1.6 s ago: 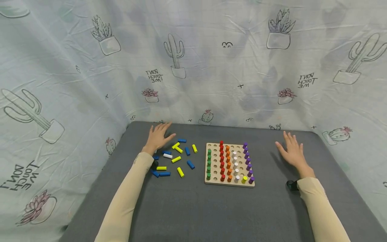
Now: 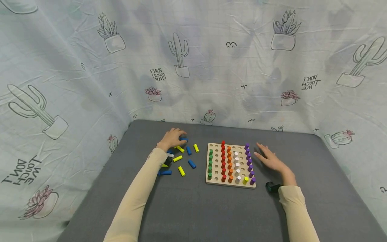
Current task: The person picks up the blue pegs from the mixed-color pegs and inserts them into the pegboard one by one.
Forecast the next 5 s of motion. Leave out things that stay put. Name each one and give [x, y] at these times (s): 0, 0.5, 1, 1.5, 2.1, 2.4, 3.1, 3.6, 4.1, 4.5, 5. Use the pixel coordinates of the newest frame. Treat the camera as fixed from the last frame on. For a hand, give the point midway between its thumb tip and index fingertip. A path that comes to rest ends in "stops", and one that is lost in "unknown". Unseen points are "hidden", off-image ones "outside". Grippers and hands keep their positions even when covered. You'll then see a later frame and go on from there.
blue peg: [184, 139] [184, 139] [185, 140] [186, 140] [190, 138] [193, 138] [199, 138] [204, 139] [210, 140] [214, 140] [217, 141]
left hand: [185, 139] [185, 141] [185, 141] [185, 141] [190, 140] [192, 140] [198, 140] [204, 140] [210, 142] [214, 142] [217, 143]
right hand: [256, 149] [252, 155] [251, 157] stops

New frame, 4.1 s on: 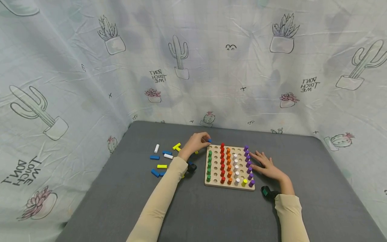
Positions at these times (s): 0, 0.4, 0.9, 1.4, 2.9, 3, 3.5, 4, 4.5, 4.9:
blue peg: [209, 141] [213, 142] [217, 142] [217, 143] stops
left hand: [209, 143] [213, 144] [216, 145] [217, 145] [203, 144] [202, 144] [197, 147] [191, 150] [188, 154] [188, 156]

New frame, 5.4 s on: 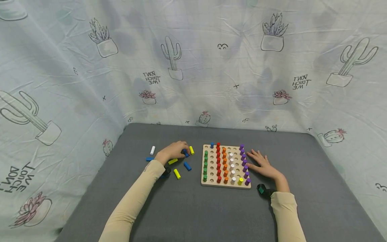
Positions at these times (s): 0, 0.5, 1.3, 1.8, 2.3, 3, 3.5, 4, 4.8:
blue peg: [186, 153] [188, 154] [194, 149] [199, 148] [204, 145] [210, 143] [212, 144] stops
left hand: [185, 157] [187, 156] [194, 152] [199, 150] [203, 148] [208, 146] [212, 147] stops

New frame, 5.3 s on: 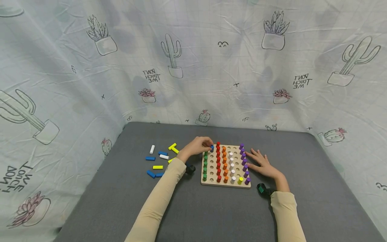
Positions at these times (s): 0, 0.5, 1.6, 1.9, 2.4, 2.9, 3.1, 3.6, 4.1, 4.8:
left hand: [211, 148] [206, 148] [195, 156] [193, 160] [188, 164] [188, 166] [188, 166] [187, 167] [188, 168] [191, 167]

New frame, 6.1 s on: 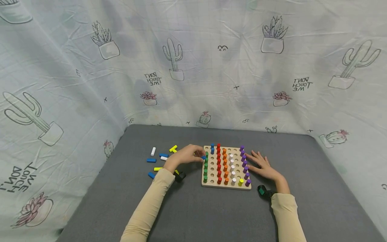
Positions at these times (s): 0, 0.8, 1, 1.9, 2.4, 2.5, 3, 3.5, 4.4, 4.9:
blue peg: [204, 157] [207, 153] [209, 152] [211, 151] [212, 153] [212, 153] [212, 154] stops
left hand: [203, 161] [207, 155] [207, 154] [210, 154] [211, 156] [212, 156] [212, 157] [212, 157] [208, 156] [202, 156]

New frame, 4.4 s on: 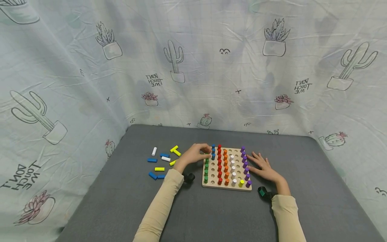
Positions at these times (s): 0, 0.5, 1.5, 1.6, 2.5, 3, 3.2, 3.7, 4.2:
left hand: [209, 155] [203, 155] [187, 156] [185, 157] [173, 156] [168, 157] stops

